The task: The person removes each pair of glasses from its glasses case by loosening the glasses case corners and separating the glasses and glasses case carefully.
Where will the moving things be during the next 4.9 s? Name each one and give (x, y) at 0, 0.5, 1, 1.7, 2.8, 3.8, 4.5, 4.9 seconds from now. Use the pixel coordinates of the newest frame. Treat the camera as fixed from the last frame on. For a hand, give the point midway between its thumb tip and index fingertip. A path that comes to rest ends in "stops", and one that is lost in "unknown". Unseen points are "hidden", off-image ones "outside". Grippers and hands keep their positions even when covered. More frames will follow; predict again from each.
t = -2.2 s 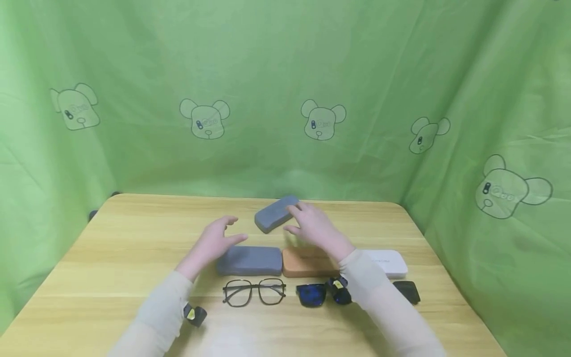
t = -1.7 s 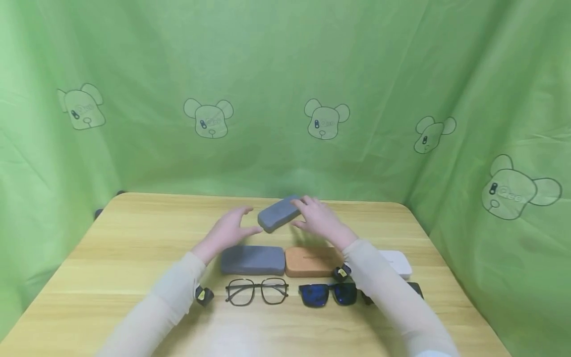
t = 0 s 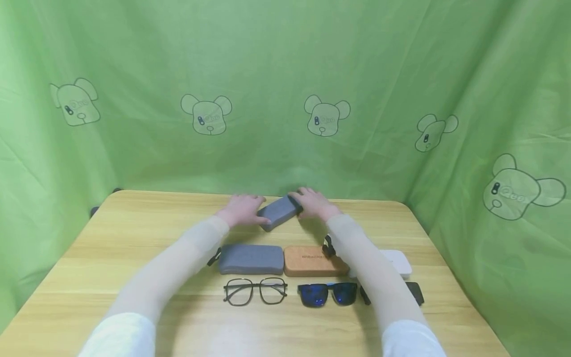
gray glasses case: (279, 212) (280, 212) (279, 212) (279, 211) (273, 199) (265, 198) (255, 202) (249, 206)
left hand: (282, 210) (284, 213) (281, 219) (278, 219) (273, 201) (263, 196) (253, 202) (249, 205)
right hand: (308, 205) (306, 205) (304, 204) (304, 204) (301, 196) (294, 195) (287, 201) (282, 204)

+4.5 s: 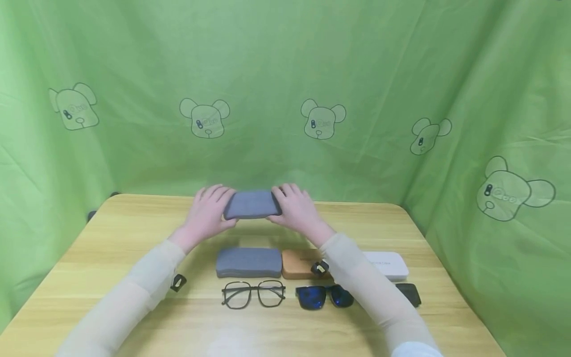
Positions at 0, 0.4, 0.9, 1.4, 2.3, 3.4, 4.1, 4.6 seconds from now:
gray glasses case: (252, 204) (247, 208) (241, 214) (233, 220) (218, 232) (194, 243) (177, 248) (175, 255)
left hand: (251, 204) (246, 207) (240, 213) (232, 219) (217, 230) (194, 240) (180, 245) (177, 251)
right hand: (284, 203) (280, 206) (274, 212) (267, 218) (252, 230) (231, 241) (215, 245) (211, 252)

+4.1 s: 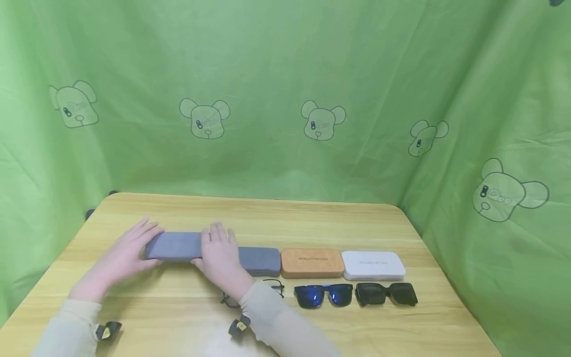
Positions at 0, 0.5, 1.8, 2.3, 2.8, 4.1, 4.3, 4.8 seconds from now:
gray glasses case: (177, 247) (174, 255) (179, 261) stops
left hand: (179, 244) (177, 250) (180, 259) (178, 253) (169, 252) (172, 261) (174, 261) (177, 260)
right hand: (214, 244) (211, 252) (213, 259) (210, 254) (204, 249) (201, 260) stops

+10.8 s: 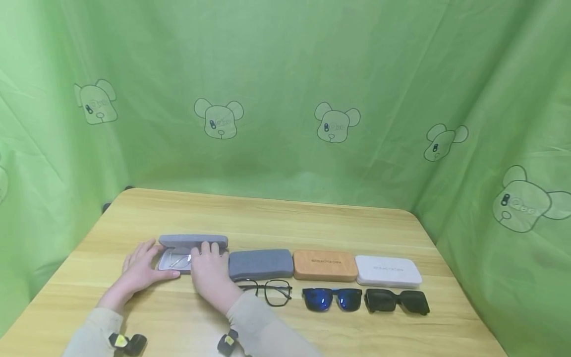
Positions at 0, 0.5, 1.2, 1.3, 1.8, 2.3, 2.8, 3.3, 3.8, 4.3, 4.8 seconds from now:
right hand: (212, 260) (213, 261) (213, 258) (212, 258) (213, 259) (208, 261) (206, 265) (207, 266) (206, 264) (210, 263) (209, 274)

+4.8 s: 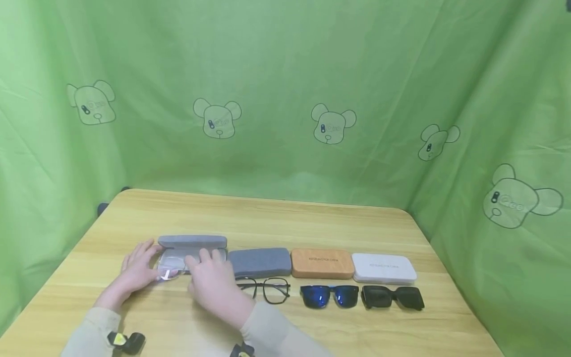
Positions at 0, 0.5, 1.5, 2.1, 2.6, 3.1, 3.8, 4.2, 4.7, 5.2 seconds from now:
thin silver wire-frame glasses: (187, 269) (187, 284) (189, 290) stops
right hand: (209, 273) (205, 283) (208, 284) (209, 285) (207, 287) (205, 282) (206, 257) (206, 247) (206, 239) (209, 237)

